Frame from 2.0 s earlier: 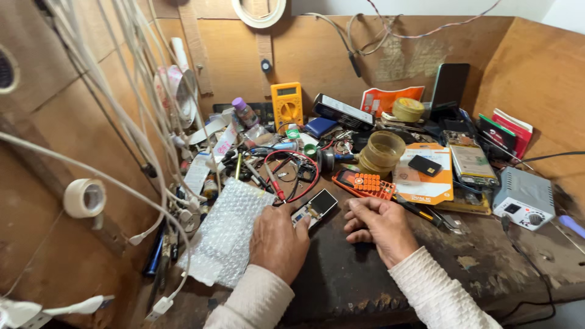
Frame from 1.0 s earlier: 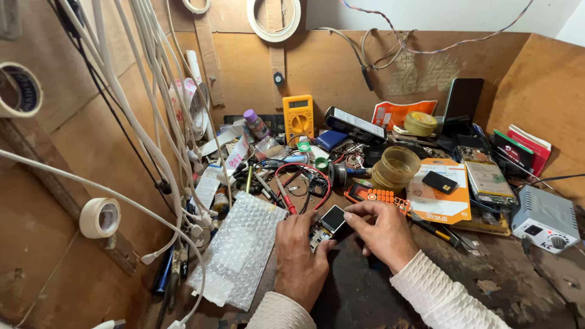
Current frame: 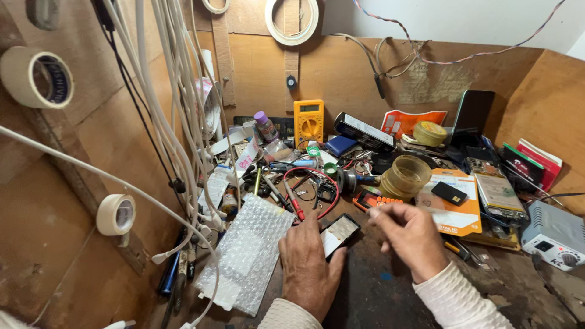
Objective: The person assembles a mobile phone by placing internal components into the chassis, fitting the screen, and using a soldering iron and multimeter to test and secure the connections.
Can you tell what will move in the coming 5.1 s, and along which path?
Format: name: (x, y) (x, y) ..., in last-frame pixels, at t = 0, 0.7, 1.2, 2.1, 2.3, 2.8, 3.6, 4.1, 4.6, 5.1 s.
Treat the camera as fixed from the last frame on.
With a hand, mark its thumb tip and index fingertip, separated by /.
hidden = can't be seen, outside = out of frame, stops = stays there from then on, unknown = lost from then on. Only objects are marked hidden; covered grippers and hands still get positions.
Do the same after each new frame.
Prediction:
opened black feature phone with screen and circuit board: (335, 236) (342, 230) (342, 231) (340, 230) (339, 230) (337, 229) (342, 231) (351, 237) stops
left hand: (343, 252)/(313, 210) (341, 251)/(330, 219) (339, 248)/(329, 218) (337, 248)/(319, 210) (338, 247)/(321, 209) (339, 249)/(317, 203) (342, 211)/(337, 210) (344, 204)/(344, 205) (341, 206)/(332, 211) (338, 206)/(333, 213)
right hand: (374, 212)/(371, 216) (350, 217)/(351, 223) (362, 207)/(354, 218) (376, 203)/(360, 215) (360, 211)/(354, 223) (355, 217)/(353, 219) (373, 199)/(358, 202) (355, 213)/(355, 209) (351, 211)/(348, 213) (354, 215)/(350, 212)

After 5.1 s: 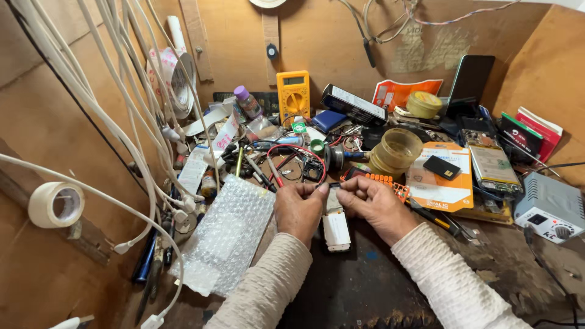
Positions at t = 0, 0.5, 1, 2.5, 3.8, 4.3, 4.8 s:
left hand: (325, 186)/(320, 194) (335, 193)/(327, 195) (322, 190)/(317, 198) (318, 195)/(309, 201) (328, 197)/(319, 203) (324, 193)/(321, 204) (326, 206)/(328, 200)
right hand: (342, 195)/(339, 192) (340, 198)/(343, 197) (352, 198)/(344, 197) (348, 200)/(343, 205) (331, 192)/(336, 194) (339, 189)/(334, 188) (327, 195)/(327, 192)

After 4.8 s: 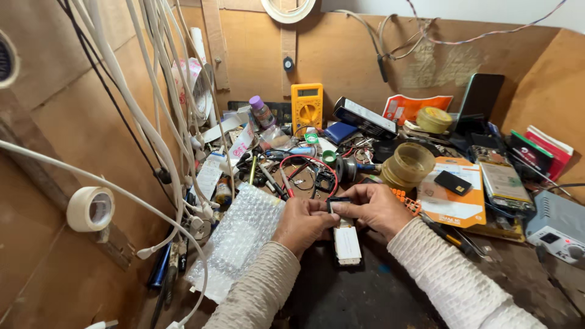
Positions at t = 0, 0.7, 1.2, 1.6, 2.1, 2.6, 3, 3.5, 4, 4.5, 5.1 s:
left hand: (337, 218)/(338, 212) (336, 215)/(336, 209) (336, 217)/(337, 212) (337, 217)/(336, 212) (338, 218)/(333, 214) (339, 219)/(335, 214) (338, 221)/(334, 217) (335, 213)/(332, 193) (340, 201)/(335, 203) (339, 202)/(331, 205) (322, 202)/(331, 206)
right hand: (338, 207)/(337, 203) (348, 207)/(345, 203) (348, 205)/(340, 202) (348, 205)/(342, 203) (349, 216)/(343, 205) (348, 215)/(342, 206) (351, 214)/(345, 205) (352, 212)/(345, 210) (350, 219)/(345, 216) (350, 217)/(346, 218) (354, 214)/(349, 209)

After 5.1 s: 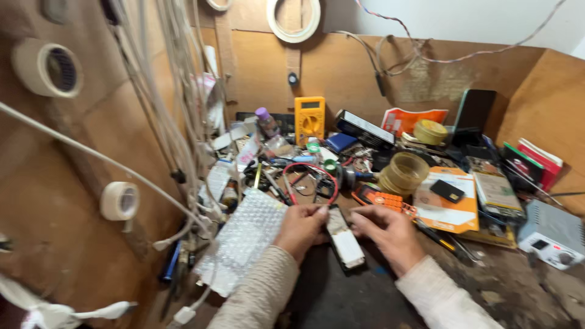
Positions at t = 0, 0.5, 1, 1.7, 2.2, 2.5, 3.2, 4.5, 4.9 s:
left hand: (326, 207)/(335, 212) (322, 203)/(332, 213) (322, 204)/(330, 211) (325, 203)/(328, 219) (322, 204)/(330, 212) (322, 204)/(331, 214) (321, 204)/(330, 215) (332, 215)/(331, 212) (339, 233)/(338, 231)
right hand: (355, 218)/(351, 214) (345, 265)/(344, 241) (342, 263)/(339, 235) (345, 213)/(346, 209) (347, 212)/(345, 203) (344, 213)/(342, 206) (339, 217)/(337, 209) (340, 224)/(345, 230) (348, 217)/(349, 223)

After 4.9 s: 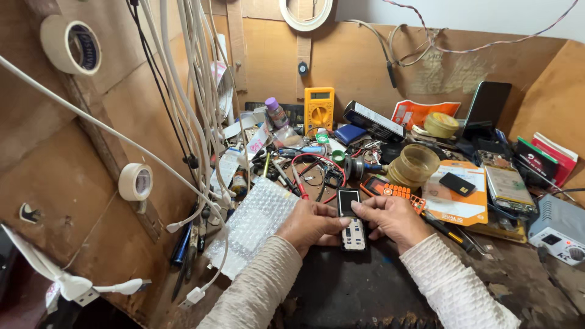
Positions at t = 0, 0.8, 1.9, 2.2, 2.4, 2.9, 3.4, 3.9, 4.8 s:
left hand: (348, 221)/(346, 220) (345, 216)/(342, 214) (348, 224)/(347, 222) (350, 222)/(348, 219) (347, 220)/(344, 220) (346, 228)/(347, 216) (347, 233)/(339, 220) (352, 229)/(345, 219) (359, 250)/(355, 226)
right hand: (357, 206)/(357, 212) (357, 223)/(357, 225) (356, 221)/(357, 224) (360, 221)/(359, 224) (360, 219)/(357, 223) (365, 213)/(359, 221) (367, 238)/(365, 223) (367, 237)/(366, 221) (372, 236)/(372, 223)

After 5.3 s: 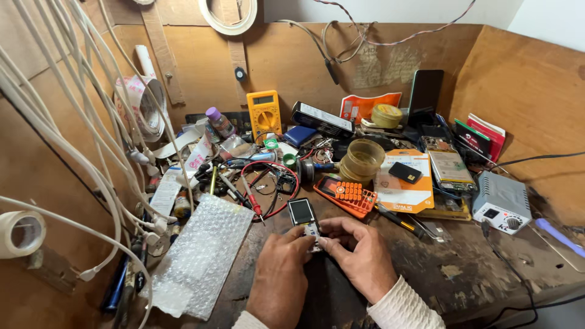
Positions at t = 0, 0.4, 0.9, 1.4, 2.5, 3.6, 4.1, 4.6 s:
opened black feature phone with screen and circuit board: (306, 226) (306, 226) (307, 225) (298, 221) (298, 215) (299, 222) stops
left hand: (301, 257)/(312, 239) (288, 258)/(290, 220) (321, 251)/(290, 208) (301, 248)/(279, 206) (289, 256)/(295, 222) (310, 255)/(298, 226) (311, 249)/(284, 200) (302, 261)/(297, 229)

